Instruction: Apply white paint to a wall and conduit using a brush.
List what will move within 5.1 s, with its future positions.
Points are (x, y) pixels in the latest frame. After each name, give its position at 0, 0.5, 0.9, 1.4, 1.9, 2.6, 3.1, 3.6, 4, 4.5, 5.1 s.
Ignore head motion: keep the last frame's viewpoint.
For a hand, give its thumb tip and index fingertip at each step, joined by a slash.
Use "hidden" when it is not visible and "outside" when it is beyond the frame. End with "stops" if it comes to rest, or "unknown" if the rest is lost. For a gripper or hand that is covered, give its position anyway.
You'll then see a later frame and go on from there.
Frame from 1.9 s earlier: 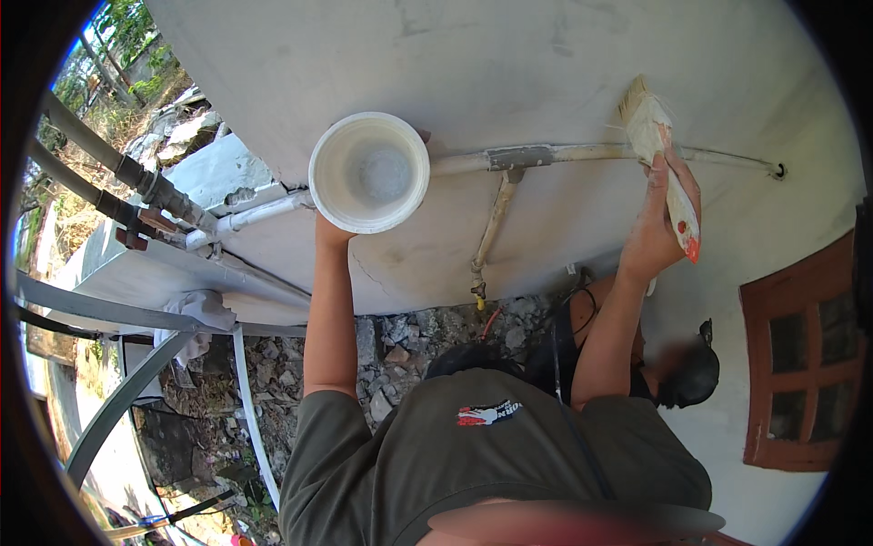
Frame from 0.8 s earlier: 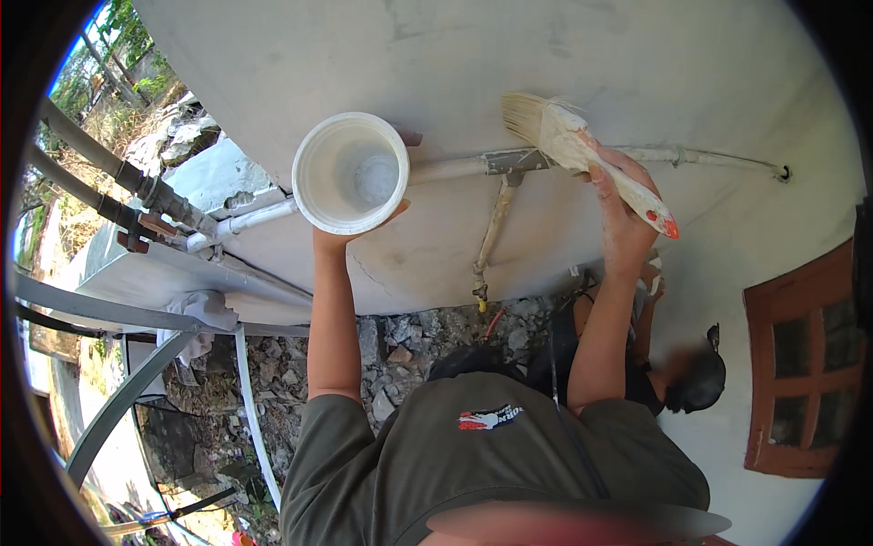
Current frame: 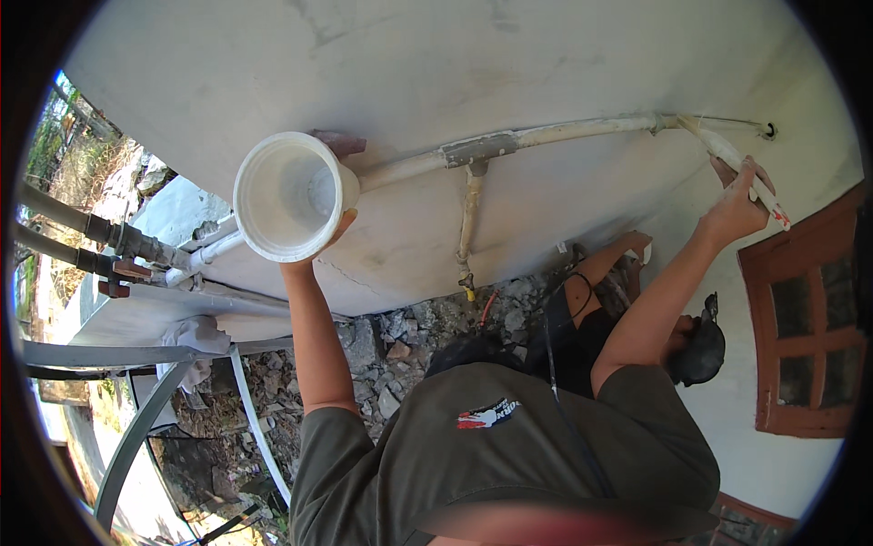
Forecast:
white paintbrush with orange tip: (728, 157) (742, 137) (737, 135) (640, 141) (504, 173) (470, 188) (512, 171) (410, 34) (362, 117) outside outside
white plastic paint cup: (292, 197) (276, 203) (281, 195) (288, 184) (278, 190) (333, 241) (323, 183) (329, 179) (334, 182) (333, 180) (327, 181)
folded reddish sandpaper: (340, 142) (315, 145) (324, 141) (335, 135) (336, 156) (274, 220) (258, 165) (272, 161) stops
left hand: (351, 213)/(308, 171) (332, 214)/(285, 173) unknown
right hand: (748, 158)/(748, 161) (741, 126)/(744, 126) (731, 125)/(734, 127) (626, 131)/(636, 125) (502, 169)/(510, 160) (472, 204)/(481, 182) (531, 200)/(540, 180) (404, 93)/(359, 73) (405, 179)/(369, 165) outside unknown

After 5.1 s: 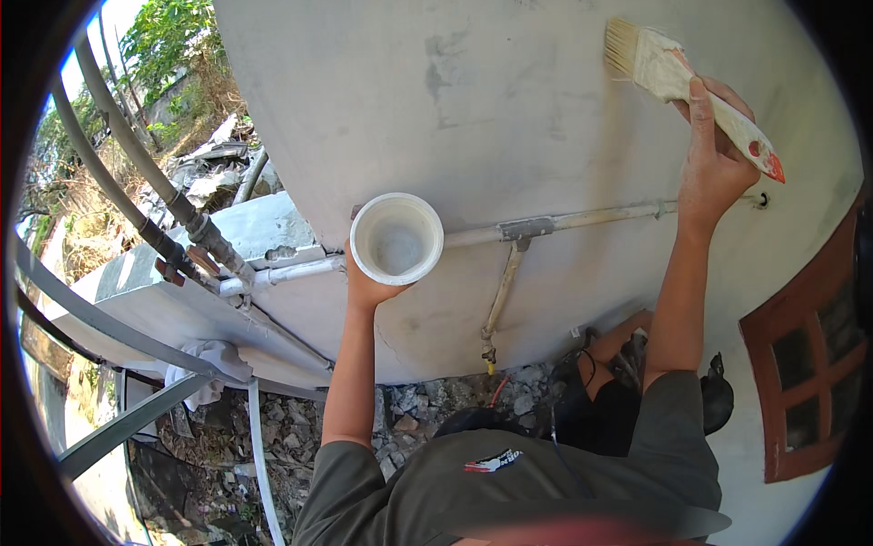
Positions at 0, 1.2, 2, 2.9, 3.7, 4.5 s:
white paintbrush with orange tip: (686, 89) (709, 112) (673, 63) (599, 41) (605, 130) (509, 117)
white plastic paint cup: (397, 239) (379, 241) (409, 237) stops
folded reddish sandpaper: (357, 210) (422, 216) (365, 206) stops
right hand: (700, 86)/(705, 80) (718, 102)/(723, 100) (658, 65)/(671, 42) (594, 47)/(606, 27) (615, 136)/(626, 132) (509, 126)/(512, 111)

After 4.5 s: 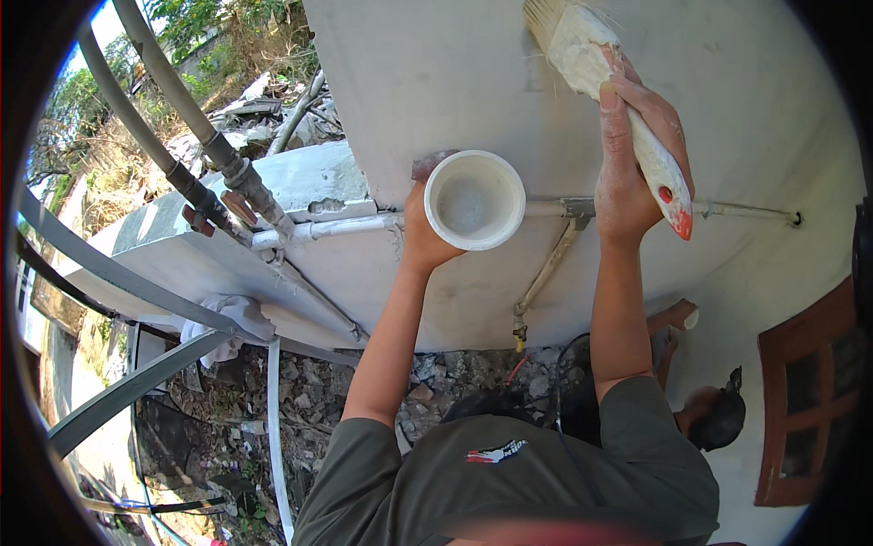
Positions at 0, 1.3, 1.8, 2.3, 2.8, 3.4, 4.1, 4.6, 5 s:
white paintbrush with orange tip: (610, 93) (533, 248) (495, 228) (572, 233) (667, 166) (730, 204) (595, 212) (711, 224) (625, 225)
white plastic paint cup: (475, 201) (485, 220) (480, 222) (474, 215) (469, 214) (445, 225) (429, 227) (432, 224) (421, 220)
folded reddish sandpaper: (431, 164) (443, 171) (444, 173) (435, 172) (433, 172) (419, 177) (407, 178) (423, 174) (424, 171)
left hand: (486, 228)/(459, 173) (487, 229)/(473, 180) (485, 229)/(470, 181) (482, 229)/(462, 181) (478, 231)/(456, 184) (456, 245)/(415, 198) (445, 241)/(417, 199) (453, 240)/(429, 196) (451, 234)/(424, 196)
right hand: (608, 102)/(614, 87) (522, 261)/(525, 225) (493, 244)/(498, 216) (592, 266)/(617, 222) (683, 188)/(702, 177) (739, 215)/(740, 211) (608, 240)/(616, 222) (707, 237)/(710, 227) (634, 245)/(637, 232)

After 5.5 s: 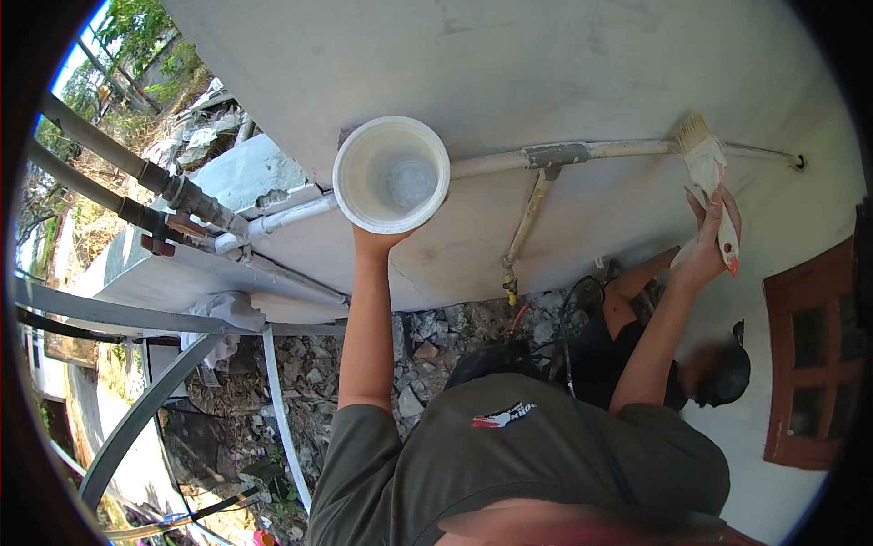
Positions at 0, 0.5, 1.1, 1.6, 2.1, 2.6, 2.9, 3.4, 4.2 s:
white paintbrush with orange tip: (711, 184) (594, 187) (614, 174) (590, 171) (621, 153) (635, 142) (616, 136) (642, 151) (539, 176)
white plastic paint cup: (391, 175) (414, 172) (396, 166) (379, 190) (392, 174) (419, 165) stops
folded reddish sandpaper: (345, 135) (364, 136) (348, 132) (345, 149) (353, 136) (369, 134) (374, 135) (372, 133) (368, 131)
left hand: (426, 199)/(392, 160) (441, 210)/(399, 151) (431, 188)/(403, 147) (424, 206)/(404, 169) (440, 201)/(403, 158) (447, 200)/(408, 136) (450, 201)/(418, 137) unknown
right hand: (710, 198)/(712, 186) (593, 196)/(600, 182) (612, 198)/(616, 183) (587, 204)/(589, 191) (611, 179)/(616, 163) (631, 170)/(634, 152) (614, 152)/(620, 133) (632, 164)/(637, 148) (542, 192)/(542, 174)

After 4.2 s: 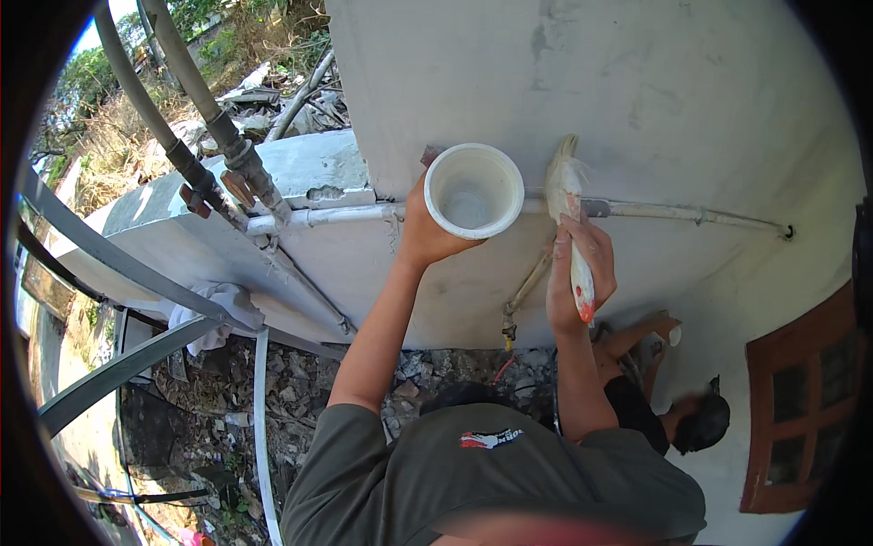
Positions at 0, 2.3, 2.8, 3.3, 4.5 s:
white paintbrush with orange tip: (572, 218) hidden hidden hidden (631, 187)
white plastic paint cup: (473, 191) hidden hidden hidden (454, 181)

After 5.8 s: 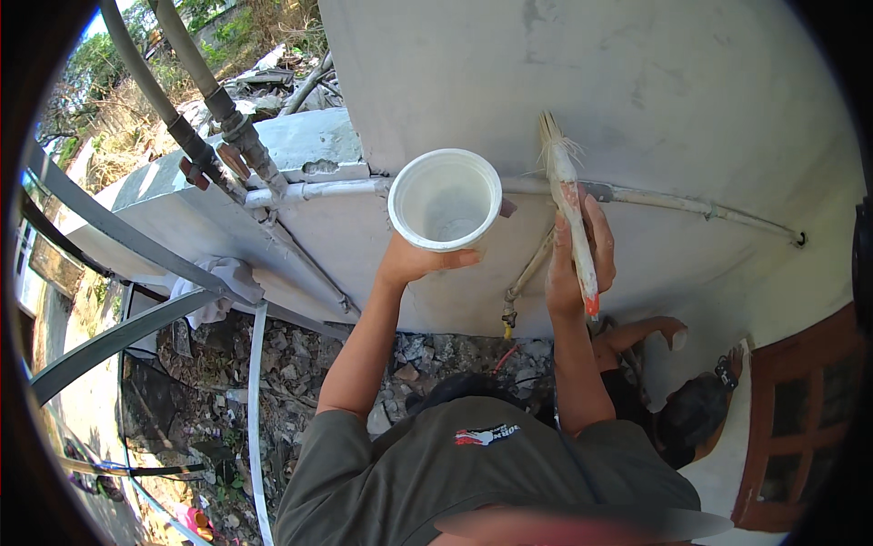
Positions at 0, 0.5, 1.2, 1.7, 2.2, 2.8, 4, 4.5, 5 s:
white paintbrush with orange tip: (569, 205) (549, 215) (588, 178) (592, 172) (656, 94) hidden hidden hidden hidden
white plastic paint cup: (445, 201) (468, 223) (462, 177) (456, 161) (456, 173) (433, 180) (443, 185) (452, 183) (448, 180)
folded reddish sandpaper: (506, 207) (539, 222) (430, 119) (406, 108) (405, 120) (395, 126) (409, 128) stops
left hand: (475, 254)/(464, 188) (480, 276)/(498, 185) (460, 171)/(440, 130) (450, 134)/(427, 111) (435, 140)/(414, 126) (436, 156)/(415, 128) (466, 162)/(423, 132) (467, 152)/(436, 128) (463, 152)/(434, 122)
right hand: (558, 219)/(574, 202) (544, 228)/(555, 216) (591, 193)/(604, 178) (586, 187)/(606, 167) (657, 107)/(652, 80) unknown

